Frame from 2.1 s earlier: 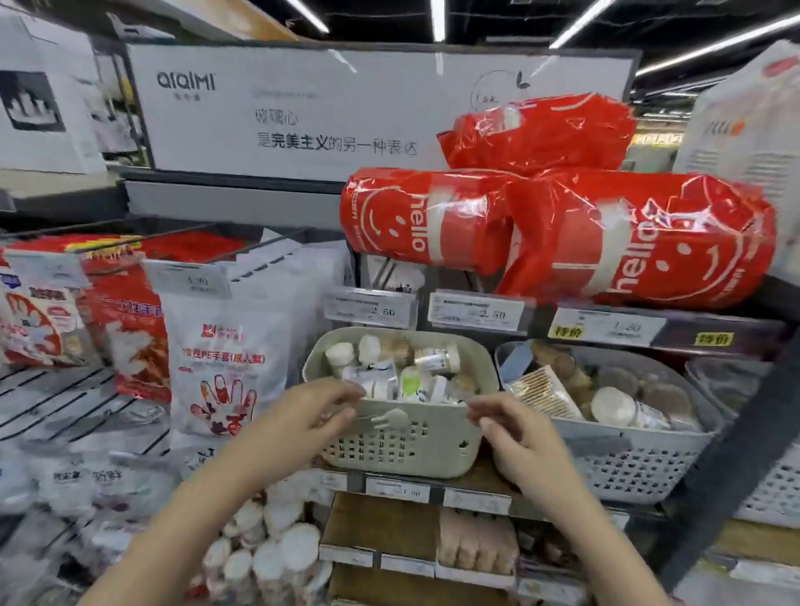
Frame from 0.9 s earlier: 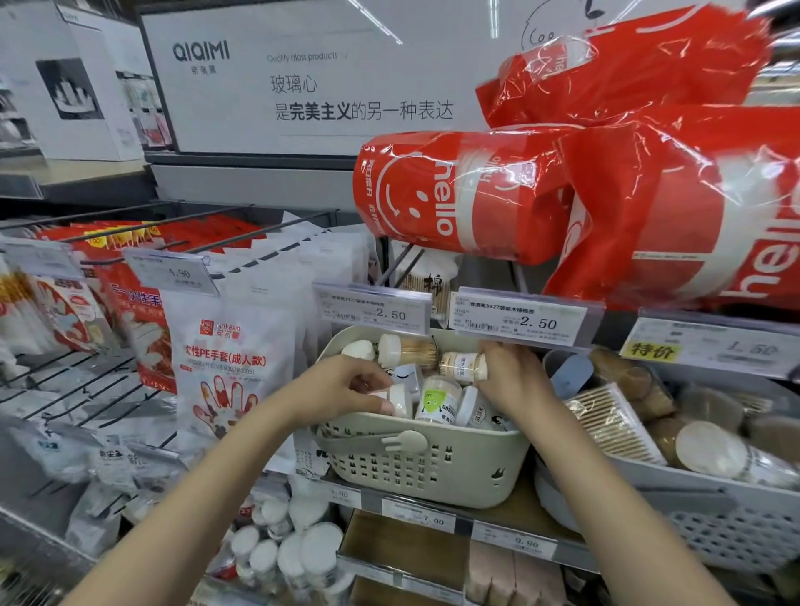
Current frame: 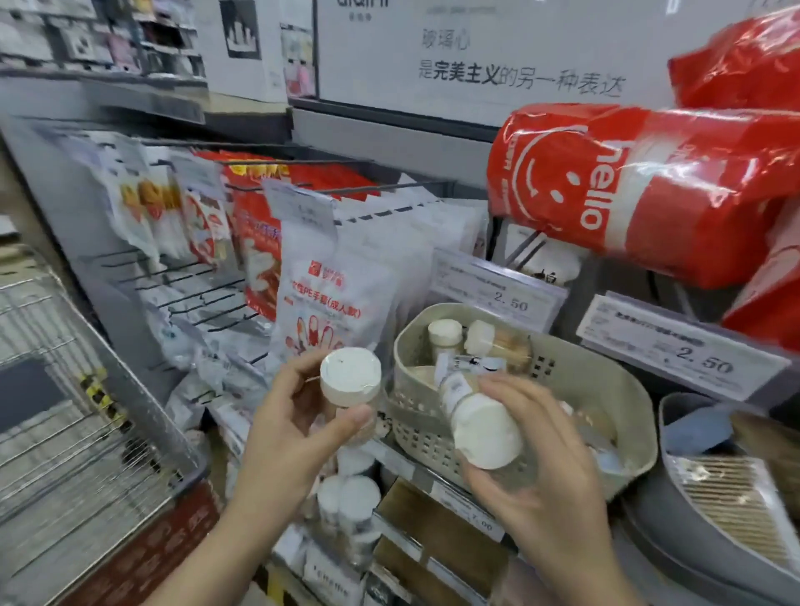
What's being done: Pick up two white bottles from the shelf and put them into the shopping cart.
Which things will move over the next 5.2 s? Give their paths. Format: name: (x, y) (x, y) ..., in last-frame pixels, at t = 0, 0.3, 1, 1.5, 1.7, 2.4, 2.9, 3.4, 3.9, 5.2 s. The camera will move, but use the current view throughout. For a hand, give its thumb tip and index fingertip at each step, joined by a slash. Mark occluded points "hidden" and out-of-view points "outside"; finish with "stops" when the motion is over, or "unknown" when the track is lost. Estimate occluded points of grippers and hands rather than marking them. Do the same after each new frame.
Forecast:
white-capped toothpick bottle: (351, 390) (94, 504) outside outside outside (47, 446) (68, 437) (69, 429) (80, 429) (85, 433)
white-capped toothpick bottle: (478, 421) (267, 464) (41, 430) (43, 400) (55, 396) (95, 430) (107, 423) stops
left hand: (375, 424)/(346, 359) (134, 517)/(90, 474) outside outside outside (67, 452)/(46, 446) (83, 442)/(69, 441) (86, 435)/(71, 429) (89, 439)/(74, 437) outside/(0, 538)
right hand: (452, 446)/(470, 376) (240, 499)/(258, 434) (25, 454)/(33, 419) (31, 416)/(36, 393) (42, 408)/(51, 388) (89, 436)/(95, 426) (98, 428)/(110, 416) (100, 424)/(113, 415) (109, 420)/(114, 416) (120, 550)/(126, 552)

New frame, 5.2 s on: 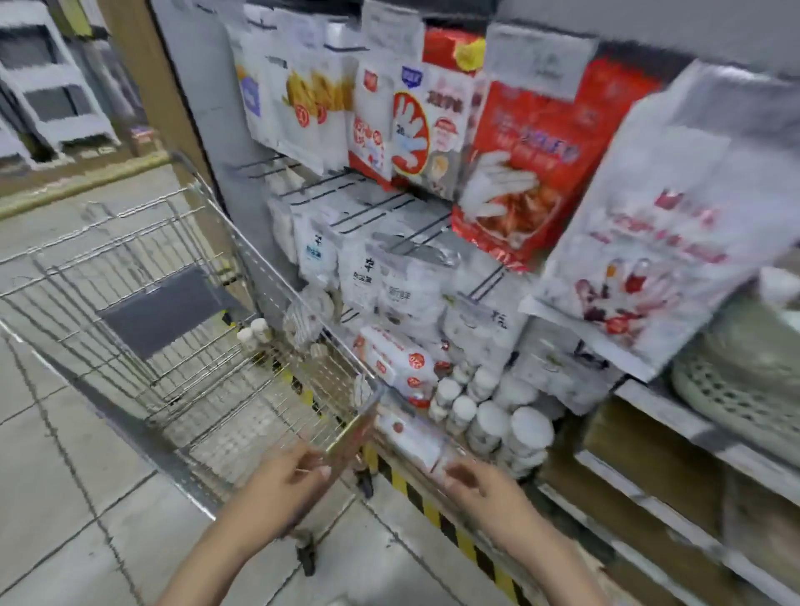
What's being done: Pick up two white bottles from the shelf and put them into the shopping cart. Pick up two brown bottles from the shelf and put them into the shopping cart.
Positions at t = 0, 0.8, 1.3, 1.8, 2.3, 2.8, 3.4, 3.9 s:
brown toothpick bottle: hidden hidden hidden hidden hidden outside outside (531, 586)
brown toothpick bottle with green label: hidden outside outside outside outside outside outside (741, 525)
left hand: (331, 465)/(334, 450) outside outside (794, 331)/outside (796, 328)/(797, 329) outside outside (570, 583)/(505, 516)
right hand: (442, 475)/(438, 475) outside outside outside outside outside outside (691, 558)/(708, 472)

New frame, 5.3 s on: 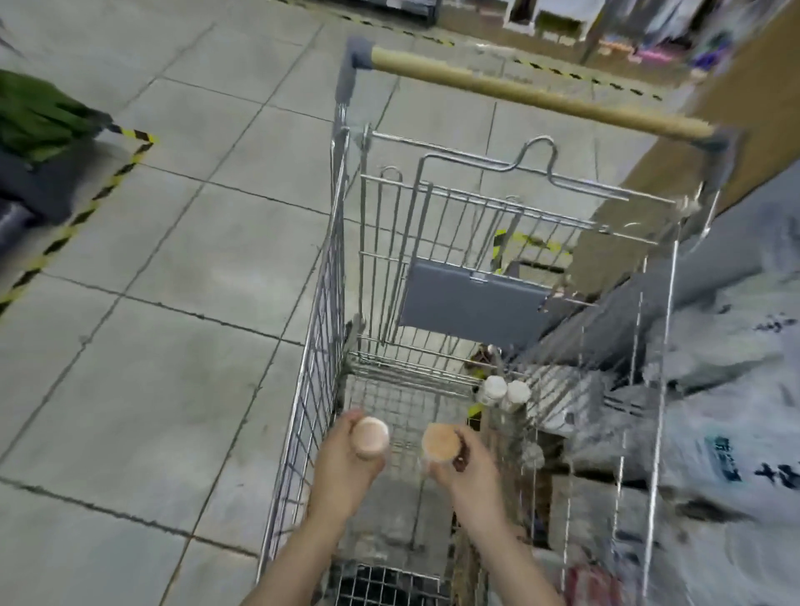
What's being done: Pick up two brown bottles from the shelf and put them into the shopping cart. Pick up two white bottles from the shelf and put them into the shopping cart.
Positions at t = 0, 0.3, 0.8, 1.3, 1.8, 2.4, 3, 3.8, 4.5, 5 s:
brown toothpick bottle: (370, 439) (366, 390) (359, 362) (359, 352) (361, 343) stops
brown toothpick bottle with green label: (442, 445) (408, 401) (386, 361) (382, 356) (385, 347) stops
left hand: (384, 458)/(373, 417) (374, 403)/(368, 374) (367, 367)/(353, 351) (364, 358)/(346, 341) (368, 349)/(360, 340) (377, 364)/(368, 356) outside/(331, 584) unknown
right hand: (422, 463)/(435, 433) (398, 415)/(405, 389) (378, 371)/(383, 354) (373, 367)/(380, 348) (378, 354)/(389, 337) (416, 376)/(418, 359) outside unknown

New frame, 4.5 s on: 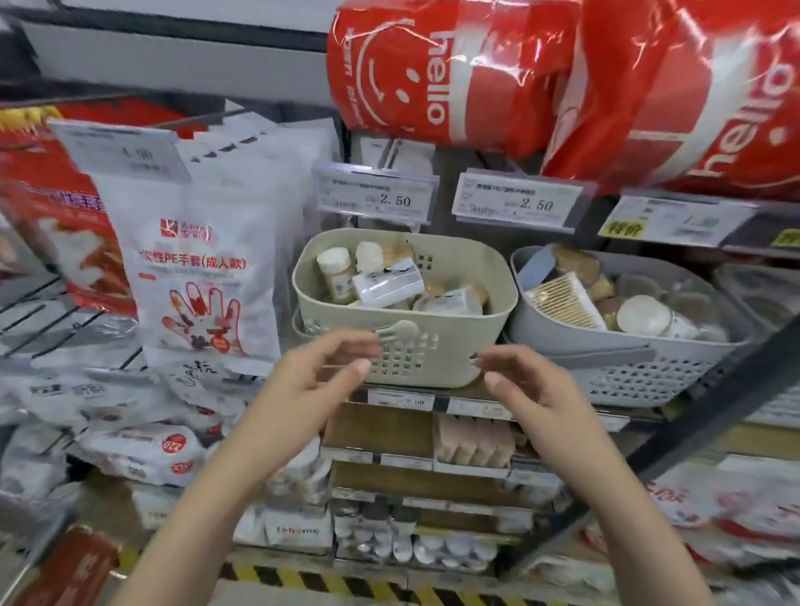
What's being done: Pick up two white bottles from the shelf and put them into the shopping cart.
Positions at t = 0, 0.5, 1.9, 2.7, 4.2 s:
translucent white plastic bottle: (389, 285) (391, 283) (136, 466) outside (46, 603)
translucent white plastic bottle: (450, 304) (439, 303) (281, 391) outside (55, 577)
left hand: (368, 362)/(387, 338) (389, 296)/(367, 261) (151, 493)/(87, 460) outside (63, 586)/outside
right hand: (483, 373)/(471, 356) (432, 288)/(434, 272) (333, 413)/(281, 346) outside (53, 588)/(62, 576)

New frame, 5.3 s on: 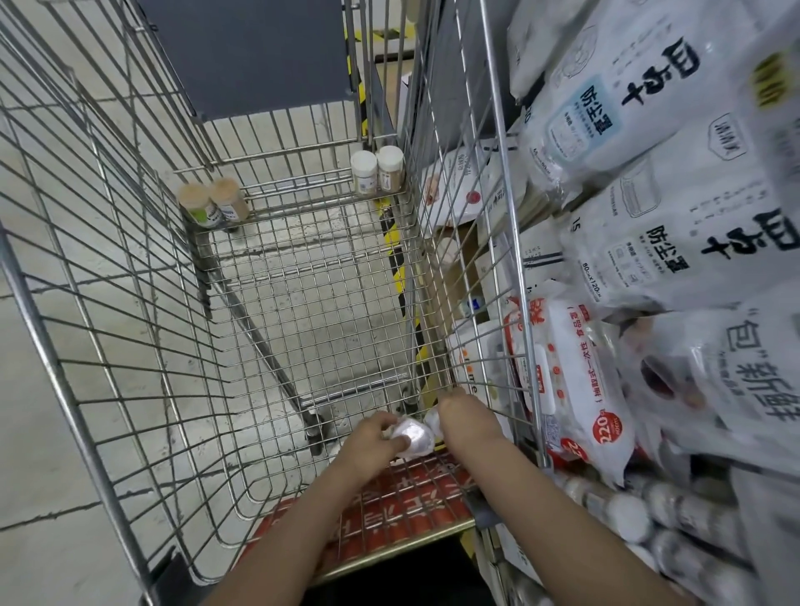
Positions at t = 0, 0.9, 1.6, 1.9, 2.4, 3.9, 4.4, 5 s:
translucent white plastic bottle: (435, 422) (452, 424) stops
left hand: (406, 437)/(404, 421) (250, 525)/(260, 480) unknown
right hand: (459, 413)/(444, 398) outside/(539, 592) unknown

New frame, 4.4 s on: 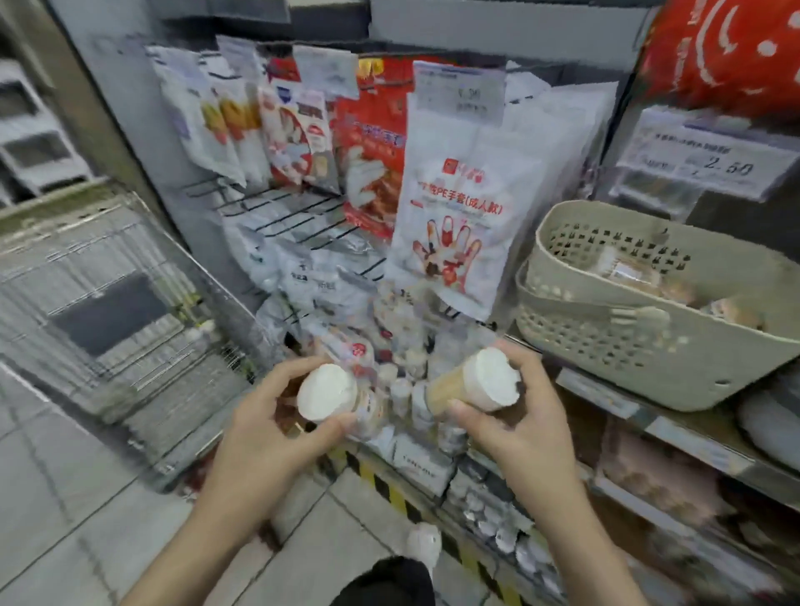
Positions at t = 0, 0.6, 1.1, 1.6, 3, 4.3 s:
white-capped toothpick bottle: (339, 399) (41, 422) outside (100, 336) (156, 343) (93, 321)
white-capped toothpick bottle: (474, 384) (186, 361) (122, 332) (159, 309) (173, 339) (103, 313)
left hand: (364, 425)/(341, 369) (72, 424)/(31, 406) (37, 387)/outside (129, 346)/(107, 344) (175, 353)/(157, 354) (100, 431)/(101, 422)
right hand: (441, 406)/(476, 359) (175, 391)/(194, 344) (132, 362)/(131, 332) (176, 334)/(169, 317) (191, 359)/(184, 340) (202, 396)/(197, 396)

